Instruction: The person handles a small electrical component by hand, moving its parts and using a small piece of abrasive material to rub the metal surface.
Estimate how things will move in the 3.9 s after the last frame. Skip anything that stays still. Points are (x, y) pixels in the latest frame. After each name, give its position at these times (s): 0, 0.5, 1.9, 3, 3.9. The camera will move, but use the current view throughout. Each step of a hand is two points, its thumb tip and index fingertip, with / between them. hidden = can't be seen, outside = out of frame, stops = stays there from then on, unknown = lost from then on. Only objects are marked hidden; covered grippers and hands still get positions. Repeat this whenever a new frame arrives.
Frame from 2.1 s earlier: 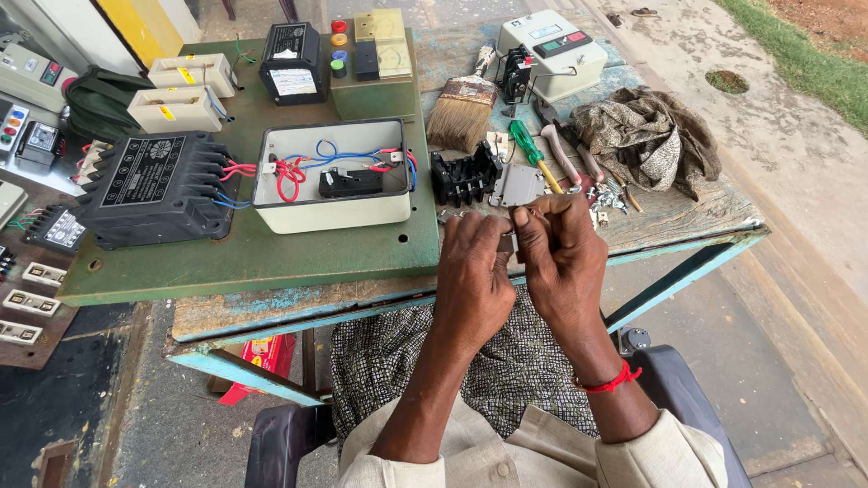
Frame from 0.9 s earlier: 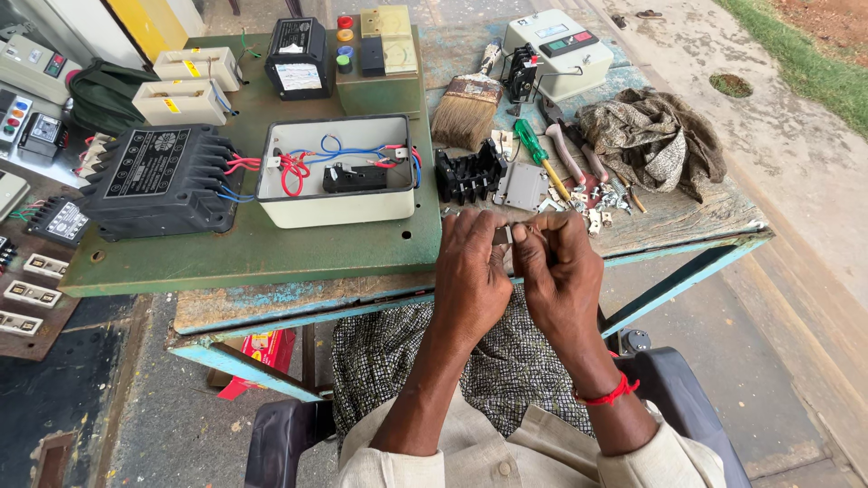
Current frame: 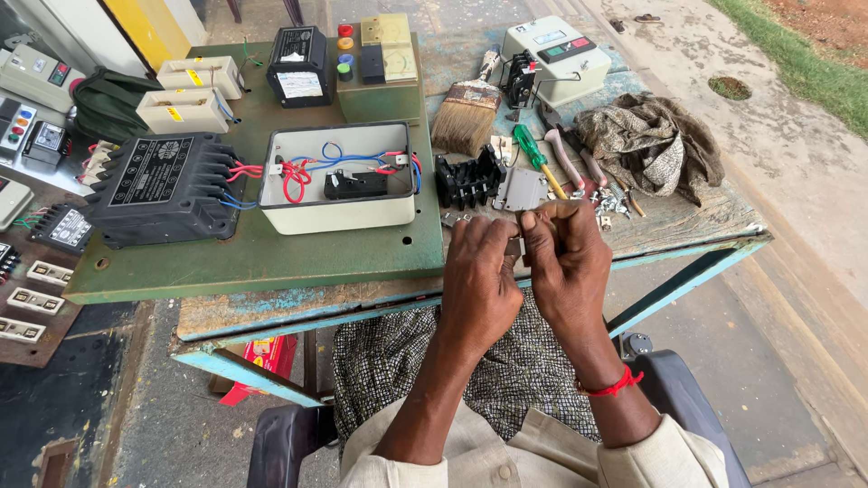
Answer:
reddish-brown sandpaper piece: (542, 221) (552, 224) (561, 240) (553, 243) (546, 238)
left hand: (504, 256)/(512, 233) (503, 247)/(508, 228) (533, 253)/(531, 215) (509, 261)/(523, 229) (505, 255)/(517, 225)
right hand: (530, 219)/(539, 223) (556, 202)/(564, 205) (571, 227)/(560, 210) (538, 237)/(545, 243) (533, 230)/(542, 238)

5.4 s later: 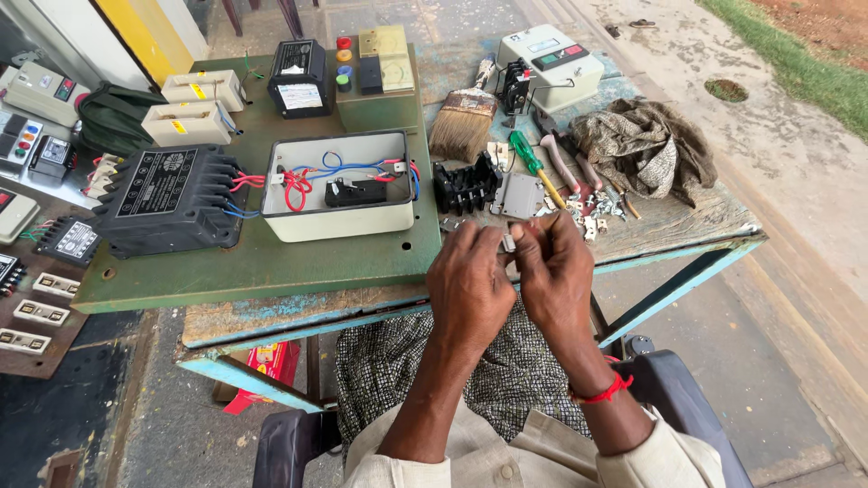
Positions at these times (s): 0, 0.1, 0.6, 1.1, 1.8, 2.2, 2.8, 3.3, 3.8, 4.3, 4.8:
reddish-brown sandpaper piece: (530, 233) (529, 236) (531, 221) (528, 227) (531, 217) (528, 222) (558, 220) (548, 243) (538, 254) (555, 243) (528, 251)
left hand: (492, 255)/(499, 230) (492, 258)/(497, 233) (495, 263)/(501, 238) (494, 262)/(498, 241) (501, 264)/(505, 244) (494, 262)/(499, 239) (510, 249)/(502, 230) (512, 251)/(512, 220) (507, 251)/(516, 212) (537, 258)/(518, 229) (506, 264)/(517, 237)
right hand: (515, 230)/(525, 238) (512, 234)/(523, 240) (515, 220)/(524, 229) (513, 225)/(522, 237) (517, 215)/(525, 228) (512, 220)/(520, 229) (568, 205)/(556, 214) (551, 231)/(546, 235) (545, 240)/(540, 244) (566, 229)/(556, 237) (527, 242)/(527, 250)

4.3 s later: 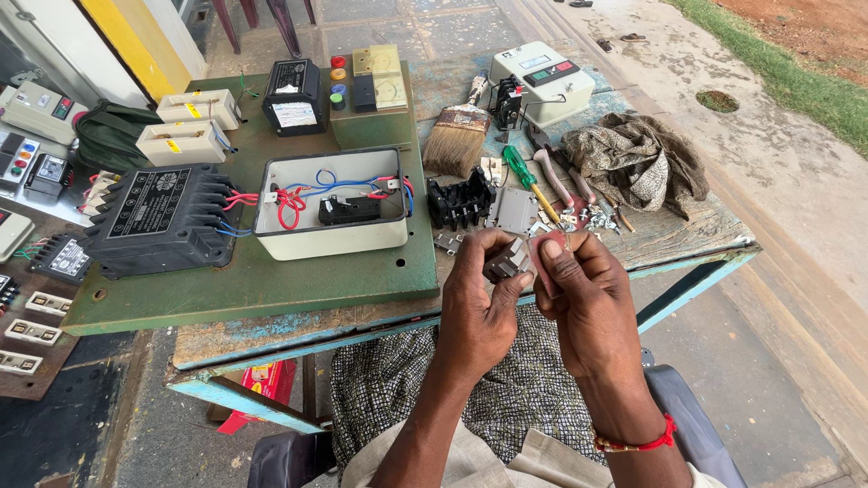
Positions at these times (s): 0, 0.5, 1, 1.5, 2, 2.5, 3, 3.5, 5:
small laminated metal core: (507, 263) (500, 272) (489, 269) (493, 265) (494, 265) (500, 263) (500, 259) (498, 256) (495, 249)
reddish-brown sandpaper piece: (545, 258) (520, 267) (511, 271) (513, 261) (511, 253) (512, 243) stops
left hand: (529, 273)/(509, 245) (499, 279)/(508, 252) (503, 274)/(494, 253) (502, 272)/(497, 253) (493, 280)/(492, 260) (492, 282)/(494, 263) (493, 275)/(494, 257) (493, 271)/(494, 248) (509, 256)/(486, 246)
right hand: (555, 245)/(546, 252) (517, 258)/(518, 265) (503, 263)/(508, 272) (506, 254)/(514, 270) (503, 248)/(513, 264) (504, 238)/(513, 254) (509, 238)/(514, 249) stops

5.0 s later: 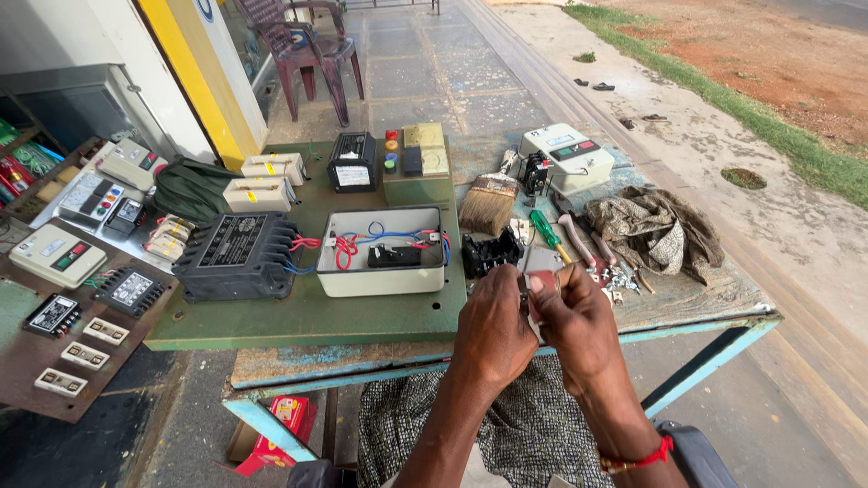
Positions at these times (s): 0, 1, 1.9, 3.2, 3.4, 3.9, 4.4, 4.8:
small laminated metal core: (523, 294) (515, 295) (518, 309) (513, 314) (513, 314) (517, 316) (514, 311) (512, 288)
reddish-brown sandpaper piece: (542, 286) (535, 281) (541, 298) (534, 306) (534, 307) (537, 299) (531, 299) (533, 274)
left hand: (536, 301)/(515, 291) (513, 313)/(509, 299) (513, 316)/(520, 296) (512, 314)/(510, 306) (513, 317)/(510, 306) (510, 328)/(511, 308) (505, 325)/(506, 301) (506, 309)/(506, 277)
right hand: (535, 281)/(543, 292) (529, 278)/(534, 290) (536, 289)/(541, 303) (525, 300)/(533, 309) (523, 304)/(533, 312) (527, 296)/(537, 307) (523, 295)/(533, 303) (523, 270)/(532, 282)

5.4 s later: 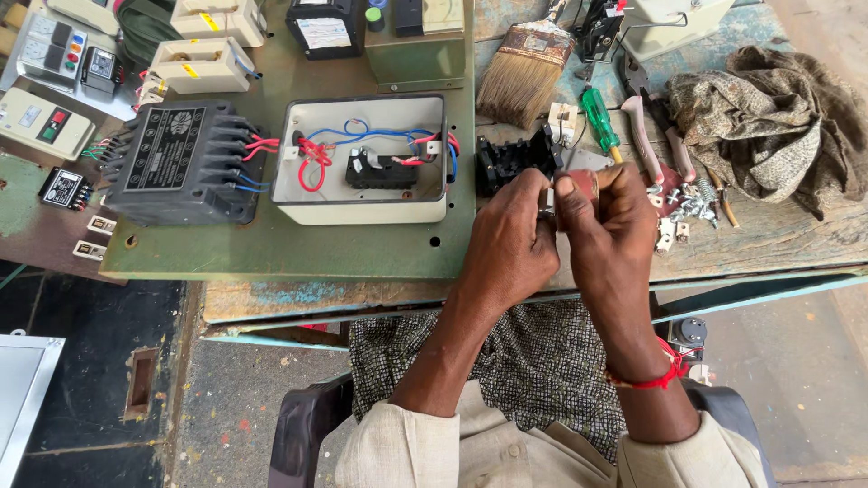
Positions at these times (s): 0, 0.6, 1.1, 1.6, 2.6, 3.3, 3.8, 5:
small laminated metal core: (547, 202) (547, 179) (512, 169) (510, 170) (507, 162) (526, 137) (528, 112) (525, 113)
reddish-brown sandpaper piece: (578, 190) (579, 175) (539, 168) (536, 158) (535, 160) (551, 127) (553, 114) (549, 97)
left hand: (542, 216)/(543, 198) (549, 194)/(552, 169) (516, 172)/(522, 154) (508, 179)/(516, 162) (507, 169)/(516, 152) (522, 145)/(528, 124) (529, 117)/(532, 100) (519, 122)/(521, 101)
right hand: (564, 184)/(577, 198) (569, 170)/(579, 181) (526, 163)/(536, 173) (522, 154)/(529, 167) (523, 154)/(527, 168) (541, 124)/(545, 134) (545, 108)/(547, 123) (540, 92)/(544, 110)

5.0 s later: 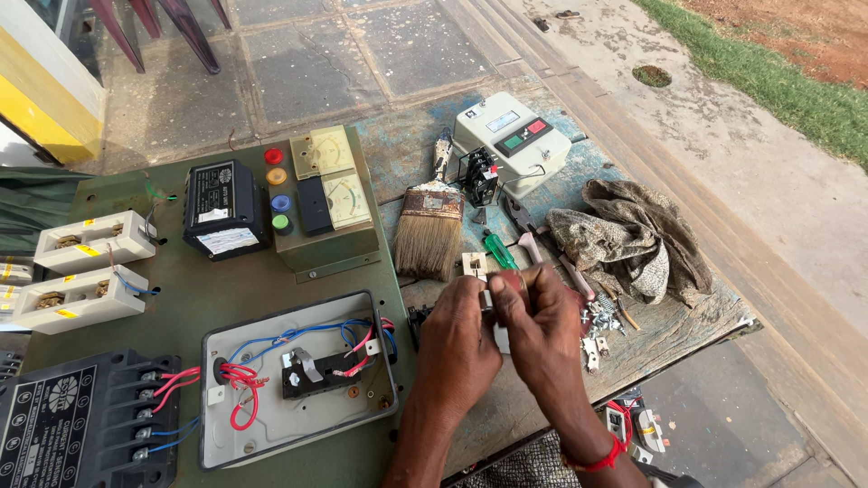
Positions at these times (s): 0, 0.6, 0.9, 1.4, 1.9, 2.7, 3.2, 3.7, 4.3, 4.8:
small laminated metal core: (486, 302) (487, 302) (484, 299) (474, 300) (483, 307) (473, 304) (470, 302) (468, 301) (471, 310) (464, 313)
reddish-brown sandpaper piece: (509, 286) (507, 279) (507, 280) (499, 302) (505, 292) (495, 288) (496, 304) (490, 286) (489, 277) (505, 311)
left hand: (481, 310)/(480, 292) (478, 313)/(477, 295) (476, 314)/(475, 294) (474, 307)/(470, 295) (480, 315)/(479, 298) (469, 319)/(468, 301) (470, 310)/(466, 293) (467, 310)/(466, 294) (474, 318)/(469, 298) (488, 315)/(474, 309)
right hand: (498, 285)/(505, 297) (498, 279)/(504, 294) (497, 280)/(502, 295) (489, 298)/(495, 311) (493, 290)/(499, 301) (485, 287)/(491, 297) (482, 298)/(496, 311) (477, 281)/(498, 299) (477, 277)/(493, 290) (502, 304)/(503, 313)

